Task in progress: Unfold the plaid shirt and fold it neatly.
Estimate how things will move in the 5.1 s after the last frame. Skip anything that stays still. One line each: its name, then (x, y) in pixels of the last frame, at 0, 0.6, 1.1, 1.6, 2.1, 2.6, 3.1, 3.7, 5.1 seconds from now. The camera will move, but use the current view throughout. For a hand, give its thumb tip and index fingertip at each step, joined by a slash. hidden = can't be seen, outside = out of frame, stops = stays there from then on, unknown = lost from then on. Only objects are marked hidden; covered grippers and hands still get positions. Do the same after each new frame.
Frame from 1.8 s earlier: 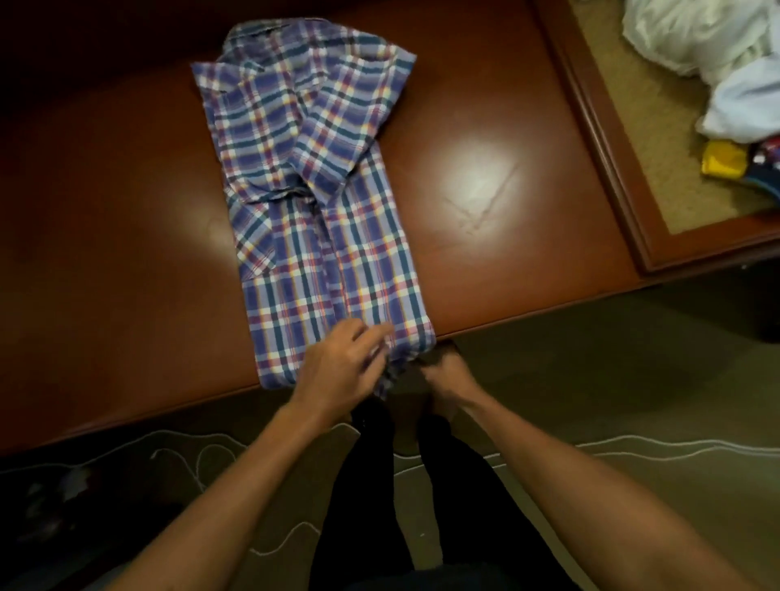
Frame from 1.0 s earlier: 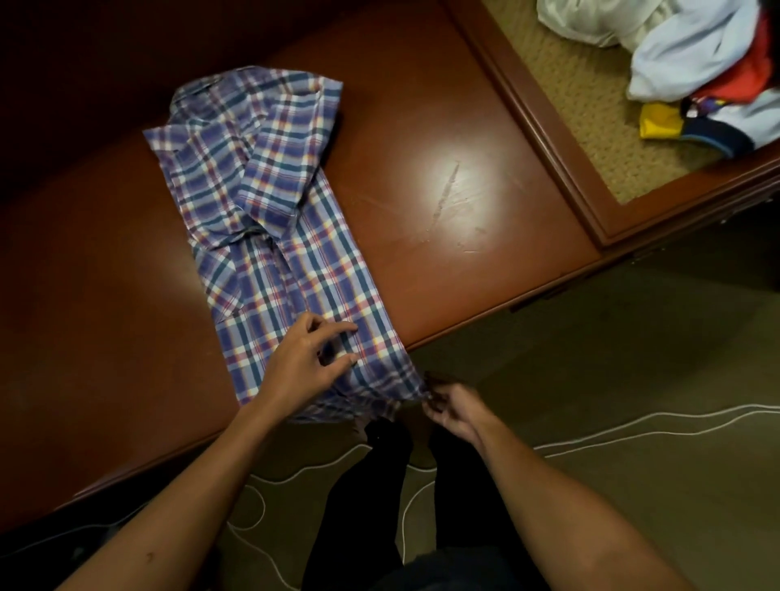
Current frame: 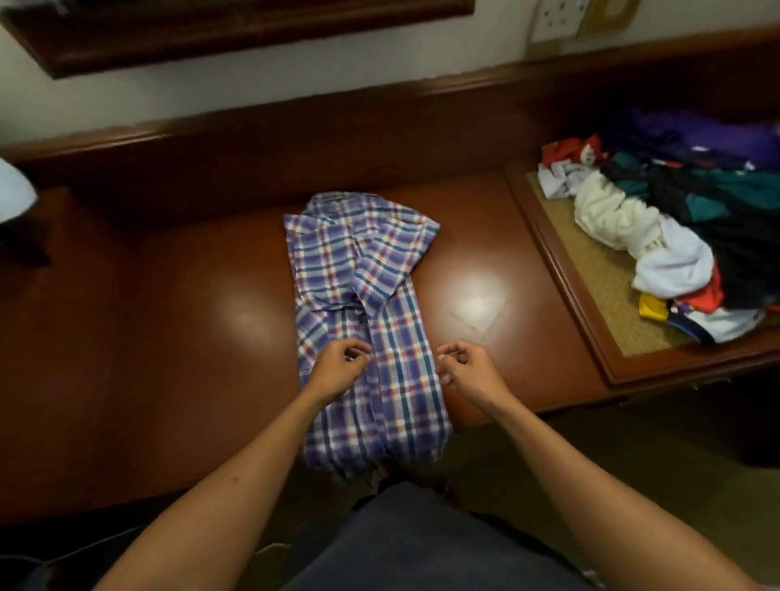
purple plaid shirt: (363, 327) (363, 294) (358, 275) (353, 280) (349, 287) (347, 289) (343, 285) (347, 292) (356, 291)
left hand: (369, 354)/(371, 352) (362, 230)/(371, 229) (393, 225)/(392, 224) (327, 215)/(325, 208) (299, 245)/(289, 231) (293, 259)/(288, 259) (298, 261)/(283, 240) (307, 268)/(316, 262) (346, 215)/(341, 212)
right hand: (443, 358)/(437, 358) (420, 238)/(413, 237) (412, 230)/(405, 224) (379, 225)/(378, 219) (365, 222)/(367, 215) (365, 218)/(367, 222) (313, 269)/(310, 265) (323, 283)/(324, 289) (391, 276)/(394, 280)

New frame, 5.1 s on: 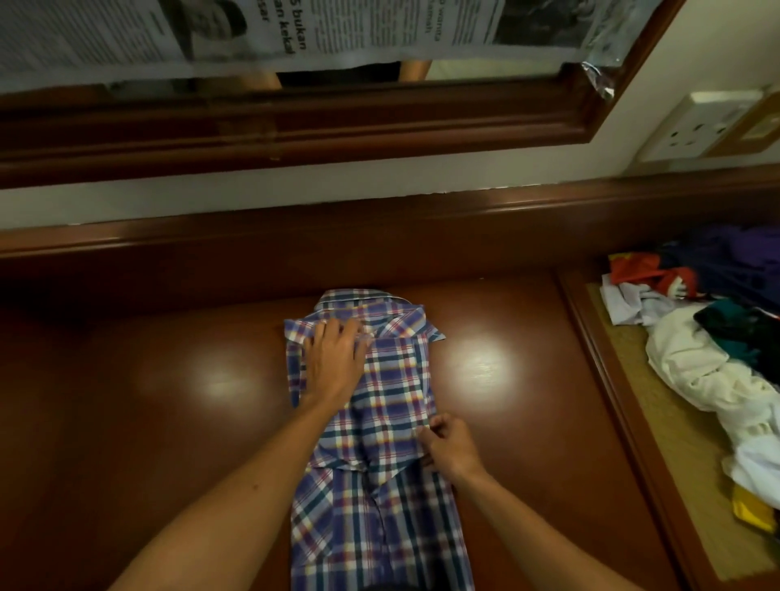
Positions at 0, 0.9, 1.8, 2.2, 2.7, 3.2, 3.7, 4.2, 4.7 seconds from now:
purple plaid shirt: (372, 445) (369, 438) (371, 494) (372, 460) (382, 587) (373, 462) (370, 468) stops
left hand: (366, 338)/(359, 330) (378, 423)/(355, 359) outside outside outside (275, 538)/(297, 552) (312, 580)/(297, 556) (305, 558)/(303, 543) outside
right hand: (419, 427)/(423, 433) (389, 413)/(387, 360) outside outside outside (466, 504)/(444, 526) (425, 550)/(434, 505) (455, 560)/(454, 535) outside

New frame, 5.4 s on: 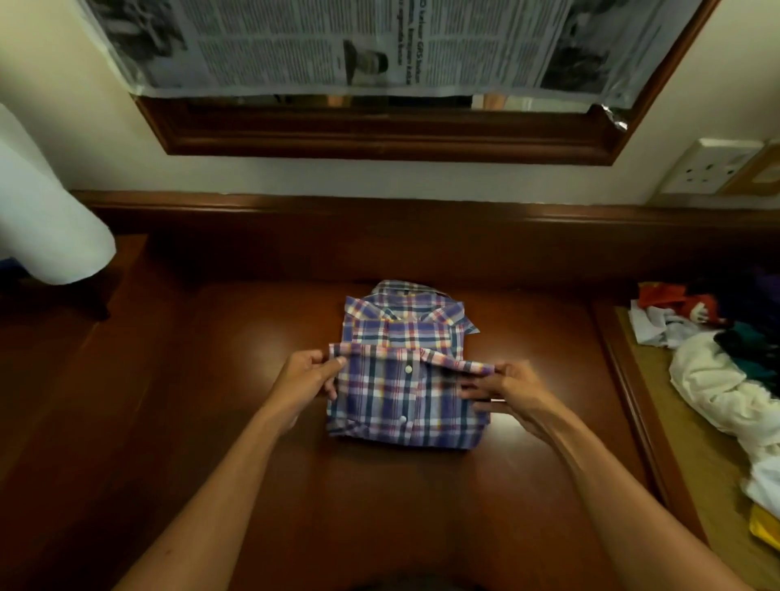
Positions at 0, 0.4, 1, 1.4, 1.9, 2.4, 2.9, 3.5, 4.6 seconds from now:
purple plaid shirt: (406, 372) (408, 348) (417, 356) (358, 348) (406, 399) (399, 394) (277, 349) (234, 344) (230, 342)
left hand: (341, 363)/(343, 371) (353, 301)/(350, 293) (338, 437)/(343, 423) (327, 401)/(336, 411) (345, 415)/(333, 389) (338, 401)/(349, 365) (208, 361)/(222, 328) (244, 345)/(223, 312) (357, 368)/(343, 327)
right hand: (473, 386)/(467, 374) (446, 295)/(458, 285) (341, 380)/(359, 373) (352, 345)/(345, 340) (472, 429)/(474, 417) (447, 404)/(459, 395) (319, 348)/(319, 311) (259, 339)/(270, 299) (383, 369)/(403, 329)

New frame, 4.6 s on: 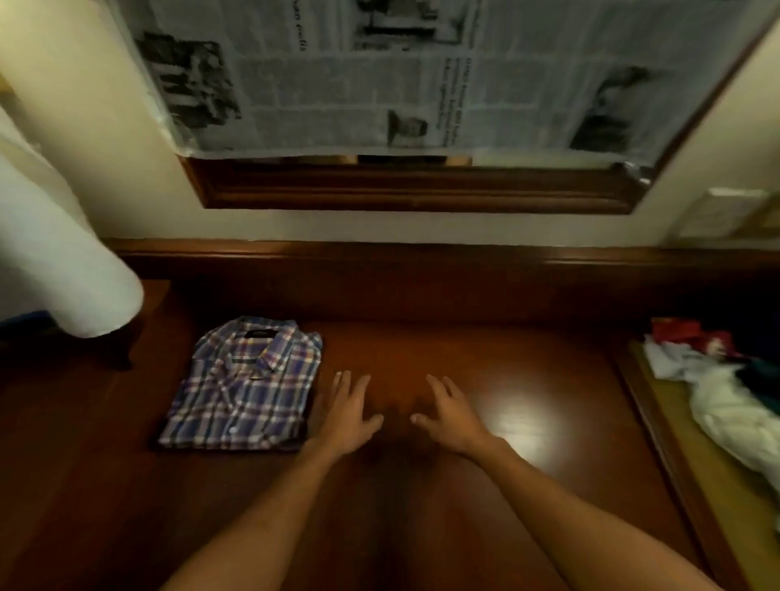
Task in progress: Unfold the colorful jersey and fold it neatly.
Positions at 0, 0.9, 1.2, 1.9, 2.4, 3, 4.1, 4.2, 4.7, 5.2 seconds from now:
red and blue jersey: hidden outside outside outside (745, 407) (497, 437) (464, 545) (465, 563) outside outside
left hand: (383, 413)/(366, 370) outside outside outside (503, 398)/(529, 390) (411, 500)/(400, 472) (368, 450)/(353, 425) (365, 464)/(364, 454) outside outside
right hand: (411, 414)/(428, 372) outside outside outside (636, 413)/(659, 429) (522, 523)/(498, 470) (491, 451)/(500, 431) (487, 476)/(498, 458) outside outside

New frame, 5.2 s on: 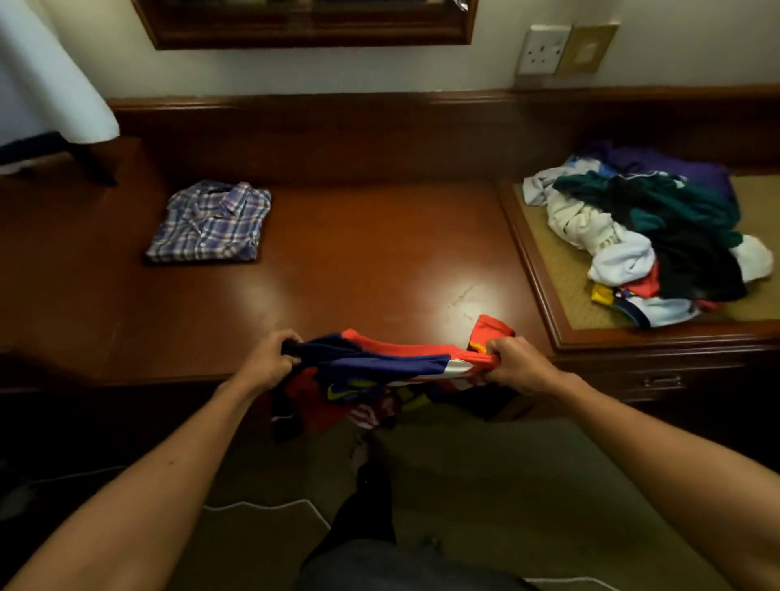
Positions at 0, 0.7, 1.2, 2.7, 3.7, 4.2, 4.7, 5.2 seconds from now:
red and blue jersey: (390, 378) (405, 417) (416, 411) (409, 273) (405, 254) (409, 287) stops
left hand: (295, 358)/(301, 356) (270, 382)/(280, 369) (253, 326)/(268, 311) (297, 201)/(295, 158) (339, 236)/(338, 235) (340, 308)/(329, 299) (364, 339)/(340, 311) (367, 295)/(363, 281)
right hand: (482, 379)/(492, 373) (524, 371)/(528, 347) (561, 363)/(537, 358) (536, 200)/(515, 161) (461, 230)/(465, 219) (481, 294)/(494, 289) (503, 332)/(515, 325) (511, 287)/(521, 281)

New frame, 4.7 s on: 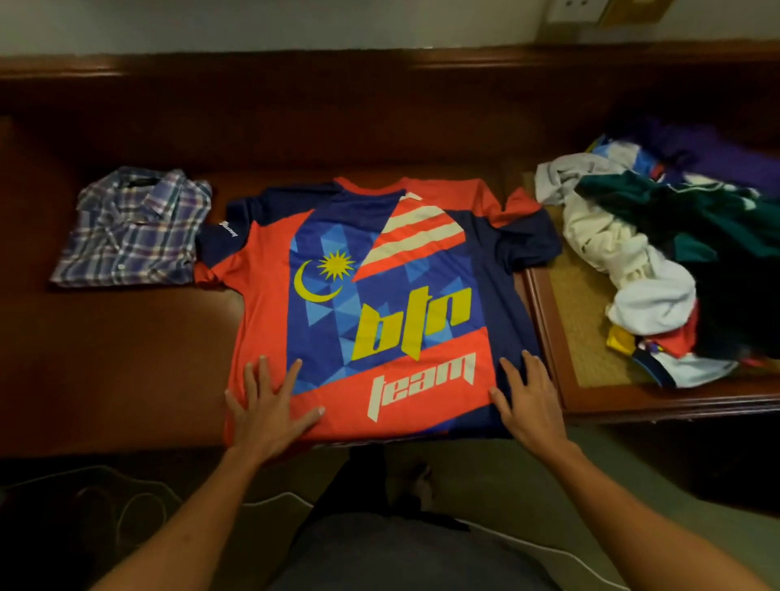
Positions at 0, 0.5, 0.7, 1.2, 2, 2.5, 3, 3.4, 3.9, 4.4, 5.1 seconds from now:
red and blue jersey: (384, 311) (384, 311) (384, 311) (407, 282) (452, 260) (443, 264) (430, 278) (430, 275) (399, 290) stops
left hand: (322, 409)/(296, 359) (330, 337)/(327, 316) (378, 289)/(380, 275) (525, 223)/(515, 207) (553, 191)/(571, 178) (586, 170)/(593, 164) (551, 231)/(566, 221) (544, 212)/(560, 201) (503, 277)/(509, 230) (500, 250)/(497, 212) (252, 290)/(251, 284)
right hand: (495, 390)/(510, 373) (509, 332)/(523, 320) (527, 296)/(534, 296) (581, 246)/(582, 216) (562, 212)/(559, 235) (574, 259)/(587, 263) (552, 268)/(557, 259) (555, 279)/(552, 270) (549, 272)/(554, 254) (525, 220)/(545, 201) (353, 264)/(348, 243)

